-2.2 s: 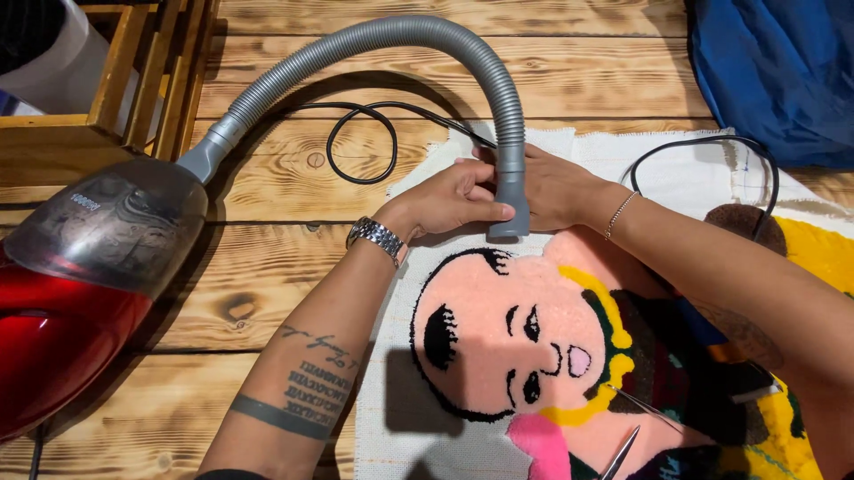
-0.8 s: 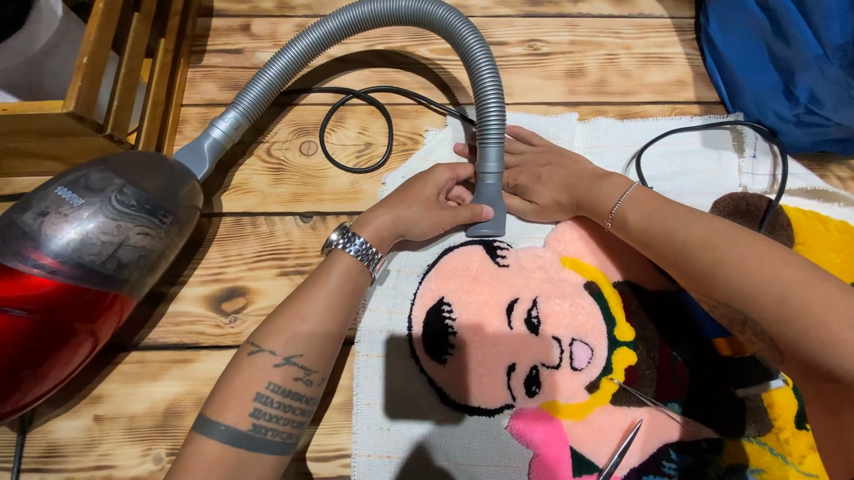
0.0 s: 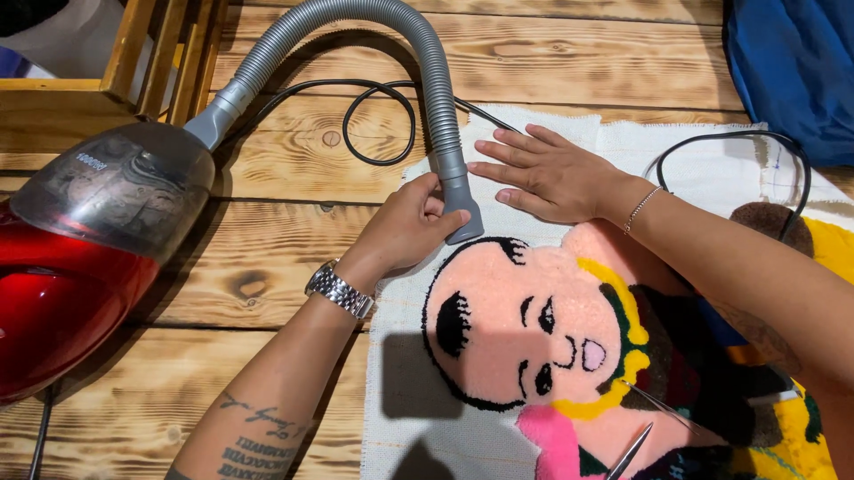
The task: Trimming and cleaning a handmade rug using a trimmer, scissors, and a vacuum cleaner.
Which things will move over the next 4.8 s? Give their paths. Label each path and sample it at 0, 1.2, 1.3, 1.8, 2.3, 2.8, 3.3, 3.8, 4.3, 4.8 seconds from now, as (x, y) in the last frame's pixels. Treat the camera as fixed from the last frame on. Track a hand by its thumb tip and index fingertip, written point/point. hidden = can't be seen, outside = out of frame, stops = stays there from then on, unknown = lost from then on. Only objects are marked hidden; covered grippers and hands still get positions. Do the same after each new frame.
grey vacuum hose nozzle: (458, 207) (411, 225) (418, 226) (423, 200) (416, 189) (422, 196) (421, 200) (497, 179) (498, 198) (504, 199)
left hand: (467, 217)/(459, 196) (427, 237)/(408, 217) (430, 237)/(411, 220) (437, 212)/(418, 196) (425, 194)/(418, 182) (421, 196)/(417, 181) (422, 201)/(422, 186) (495, 188)/(498, 163) (501, 273)/(463, 184) (503, 274)/(443, 186)
right hand: (500, 200)/(471, 168) (496, 198)/(466, 167) (496, 197)/(466, 166) (495, 199)/(465, 167) (494, 196)/(471, 162) (491, 277)/(477, 237) (500, 294)/(490, 241) (520, 191)/(507, 167) (508, 211)/(498, 193) (511, 209)/(511, 201)

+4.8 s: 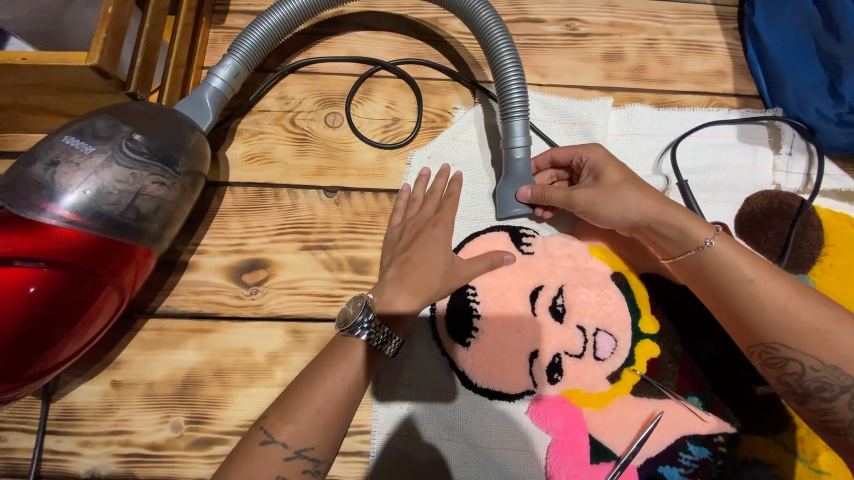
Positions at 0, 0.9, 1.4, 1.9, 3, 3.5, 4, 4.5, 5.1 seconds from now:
grey vacuum hose nozzle: (514, 185) (577, 218) (557, 210) (542, 185) (538, 222) (489, 172) (441, 253) (446, 222) (473, 198)
left hand: (513, 263)/(451, 171) (511, 258)/(446, 166) (510, 255)/(449, 169) (485, 216)/(455, 178) (404, 251)/(390, 211) (420, 282)/(413, 239) (419, 293)/(407, 239) (417, 292)/(402, 240) (478, 325)/(422, 246)
right hand: (522, 196)/(521, 187) (588, 237)/(568, 220) (570, 227)/(556, 211) (555, 204)/(543, 192) (543, 243)/(531, 219) (474, 179)/(499, 154) (422, 271)/(426, 208) (425, 238)/(439, 191) (456, 177)/(459, 173)

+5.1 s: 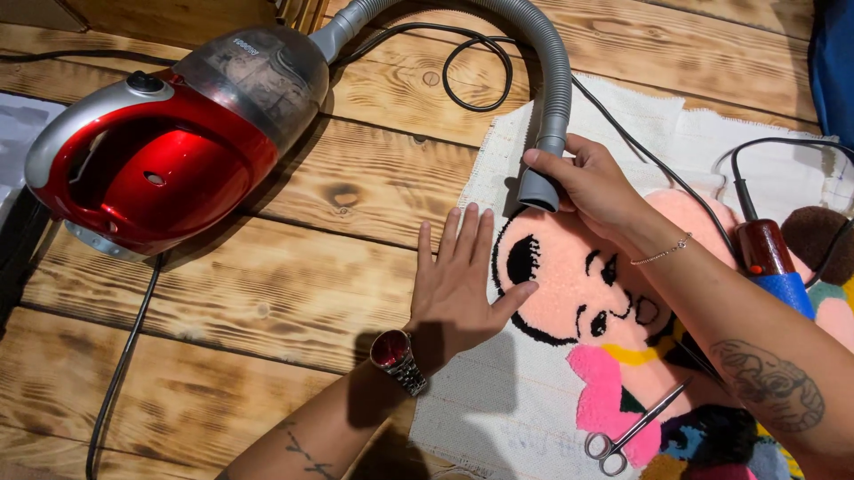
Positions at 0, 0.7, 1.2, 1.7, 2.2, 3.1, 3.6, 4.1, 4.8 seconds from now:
grey vacuum hose nozzle: (542, 177) (516, 210) (516, 220) (514, 209) (520, 208) (517, 208) (516, 209) (539, 230) (474, 185)
red electric trimmer with blue tape: (777, 275) (777, 275) (777, 275) (777, 275) (777, 275) (777, 275) (777, 275) (777, 275) (822, 239)
left hand: (534, 288)/(491, 212) (525, 326)/(472, 248) (514, 327)/(460, 242) (507, 318)/(463, 244) (491, 270)/(489, 263) (492, 263)/(486, 258) (490, 246)/(486, 239) (543, 205)/(561, 208) (464, 164)/(466, 166)
right hand: (531, 155)/(531, 155) (494, 206)/(510, 179) (489, 231)/(511, 189) (491, 211)/(512, 178) (504, 192)/(516, 183) (502, 191)/(514, 183) (499, 194)/(514, 185) (646, 160)/(627, 160) (808, 262)/(805, 243)

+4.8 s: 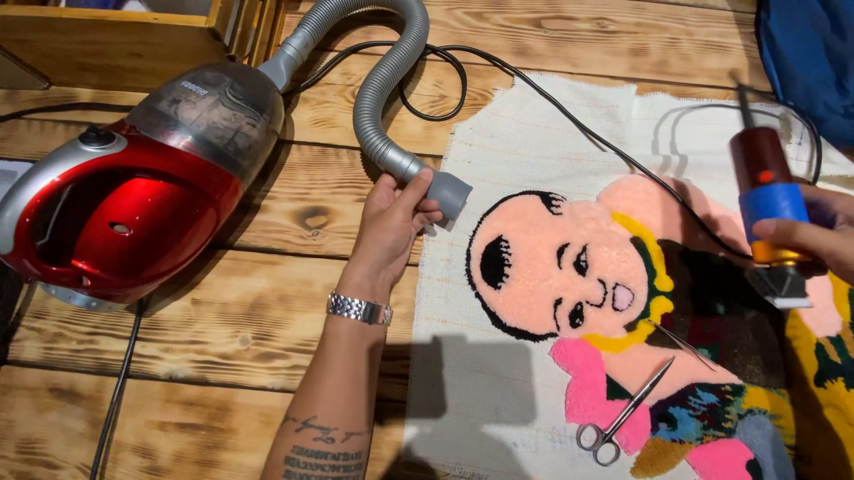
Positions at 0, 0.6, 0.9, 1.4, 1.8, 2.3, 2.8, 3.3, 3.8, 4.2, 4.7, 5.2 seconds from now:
grey vacuum hose nozzle: (438, 189) (444, 188) (448, 194) (450, 199) stops
red electric trimmer with blue tape: (770, 207) (543, 134) (533, 124) (511, 105) (492, 107) (478, 109) (474, 108) (463, 113) (459, 114) (449, 113) stops
left hand: (425, 171)/(428, 171) (422, 169)/(430, 166) (424, 173)/(432, 176) (433, 181)/(438, 179) stops
right hand: (760, 230)/(758, 211) (584, 113)/(551, 153) (574, 114)/(547, 149) (529, 134)/(546, 123) (511, 140)/(534, 121) (500, 146)/(529, 123) (499, 147)/(530, 121) (489, 154)/(521, 128) (487, 158)/(520, 129) (483, 157)/(513, 123) (484, 159)/(517, 128) (482, 160)/(511, 125)

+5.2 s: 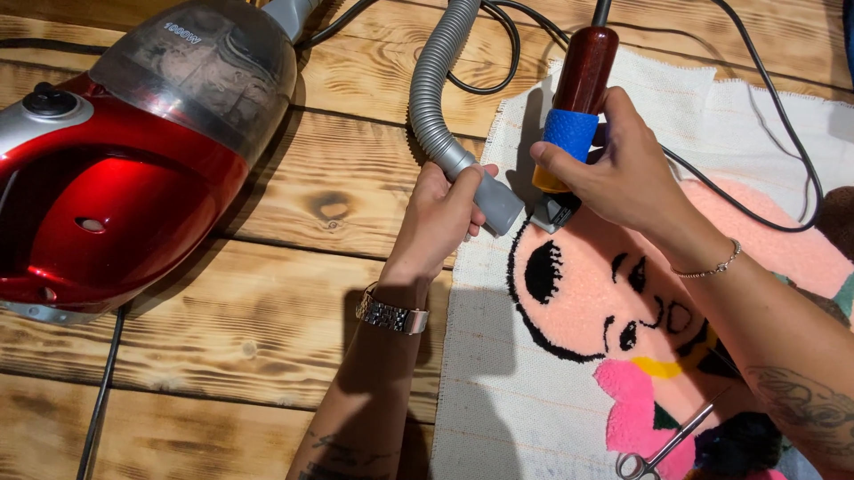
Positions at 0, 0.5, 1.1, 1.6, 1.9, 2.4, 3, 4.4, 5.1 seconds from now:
red electric trimmer with blue tape: (571, 127) (562, 129) (556, 129) (556, 131) (554, 129) (553, 127) (549, 132) (555, 140) (549, 142)
right hand: (537, 152)/(572, 110) (528, 155)/(565, 109) (524, 157)/(561, 121) (522, 156)/(559, 123) (522, 157)/(559, 121) (519, 156)/(558, 123) (519, 160)/(555, 126) (530, 167)/(550, 117) (525, 174)/(544, 132)

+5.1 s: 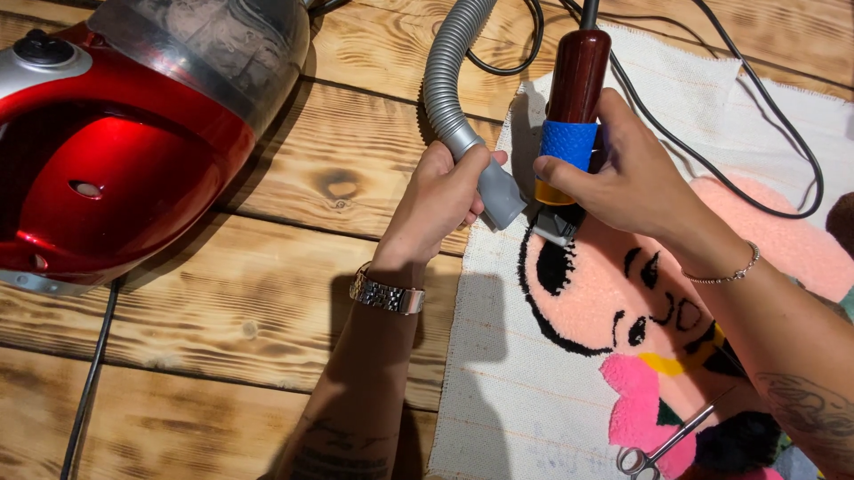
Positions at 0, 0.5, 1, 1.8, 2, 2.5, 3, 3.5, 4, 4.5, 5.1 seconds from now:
grey vacuum hose nozzle: (495, 188) (494, 188) (493, 188) (489, 189) (489, 190) (485, 193) (484, 194) (483, 193) (501, 213) (474, 215) (462, 240)
red electric trimmer with blue tape: (570, 136) (566, 142) (561, 142) (550, 148) (554, 143) (550, 150) (550, 145) (542, 157) (640, 130) (636, 138) (577, 130)
left hand: (486, 147)/(491, 160) (485, 146)/(494, 160) (486, 146)/(496, 161) (481, 148)/(489, 161) (482, 149)/(491, 162) (479, 152)/(486, 165) (477, 152)/(485, 166) (478, 150)/(482, 165) (485, 192)/(493, 182) (461, 210)/(463, 191) (444, 232)/(451, 212)
right hand: (542, 168)/(565, 124) (540, 173)/(559, 125) (536, 176)/(557, 126) (526, 181)/(549, 136) (528, 178)/(549, 131) (527, 185)/(544, 137) (528, 179)/(545, 130) (526, 189)/(535, 138) (638, 141)/(629, 120) (635, 151)/(622, 128) (542, 152)/(566, 104)

